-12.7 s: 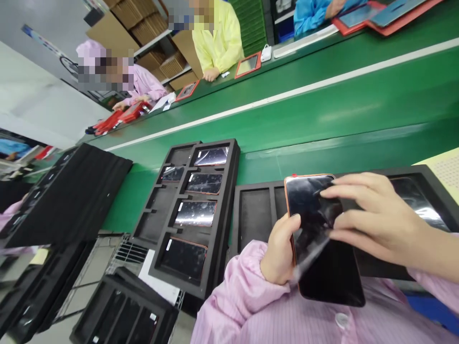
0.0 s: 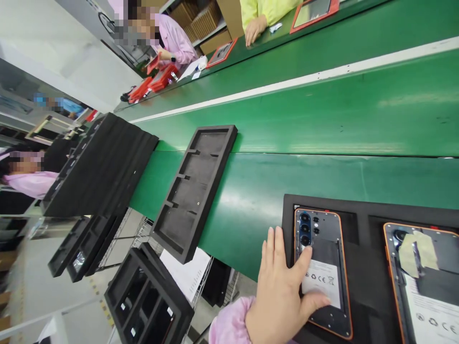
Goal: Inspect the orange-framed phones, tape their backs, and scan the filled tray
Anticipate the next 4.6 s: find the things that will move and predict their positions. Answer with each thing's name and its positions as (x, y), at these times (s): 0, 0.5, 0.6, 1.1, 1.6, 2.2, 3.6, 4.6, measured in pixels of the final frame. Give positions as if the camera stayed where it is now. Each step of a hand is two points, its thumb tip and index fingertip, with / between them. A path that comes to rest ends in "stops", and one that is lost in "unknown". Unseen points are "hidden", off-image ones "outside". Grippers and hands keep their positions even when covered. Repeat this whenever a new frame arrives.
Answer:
orange-framed phone: (427, 291) (427, 291) (427, 291) (448, 312) (458, 317) (434, 296) (457, 315) (450, 308)
strip of beige tape: (407, 256) (407, 256) (407, 256) (407, 256) (412, 261) (435, 285) (404, 248) (404, 248)
left hand: (325, 302)/(309, 248) (323, 264)/(303, 216) (320, 249)/(299, 207) outside/(414, 286) outside/(417, 288) outside/(414, 293) outside/(437, 283) outside/(435, 280)

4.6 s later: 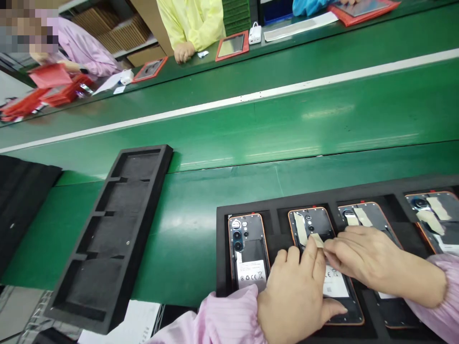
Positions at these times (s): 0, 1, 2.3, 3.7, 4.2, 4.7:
orange-framed phone: (323, 263) (330, 268) (324, 244) stops
orange-framed phone: (380, 263) (380, 263) (372, 254) hidden hidden (361, 250)
strip of beige tape: (355, 229) (355, 229) (384, 257) hidden hidden (379, 230)
left hand: (349, 307)/(320, 245) (354, 300)/(332, 250) (427, 318)/(370, 260) unknown
right hand: (329, 249)/(328, 253) (383, 194)/(378, 202) (441, 277)/(393, 279) unknown

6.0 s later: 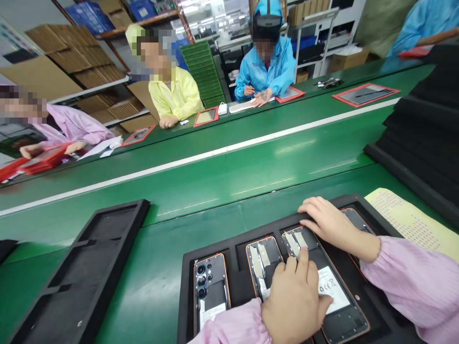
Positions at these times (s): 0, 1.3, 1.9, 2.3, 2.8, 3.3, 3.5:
orange-framed phone: (323, 282) (301, 275) stops
orange-framed phone: (359, 229) (388, 283) (381, 273) stops
strip of beige tape: hidden (354, 253) (357, 254) (341, 243) (338, 238) stops
left hand: (337, 301)/(312, 261) outside/(355, 271) outside/(357, 268) outside/(357, 268) (413, 329)/(360, 263) (411, 319)/(356, 251) (413, 321)/(355, 253)
right hand: (303, 213)/(300, 212) (350, 240)/(350, 254) (363, 255)/(358, 255) (329, 221)/(331, 221) (343, 220)/(346, 226) (368, 242)/(364, 249) (354, 231)/(354, 234)

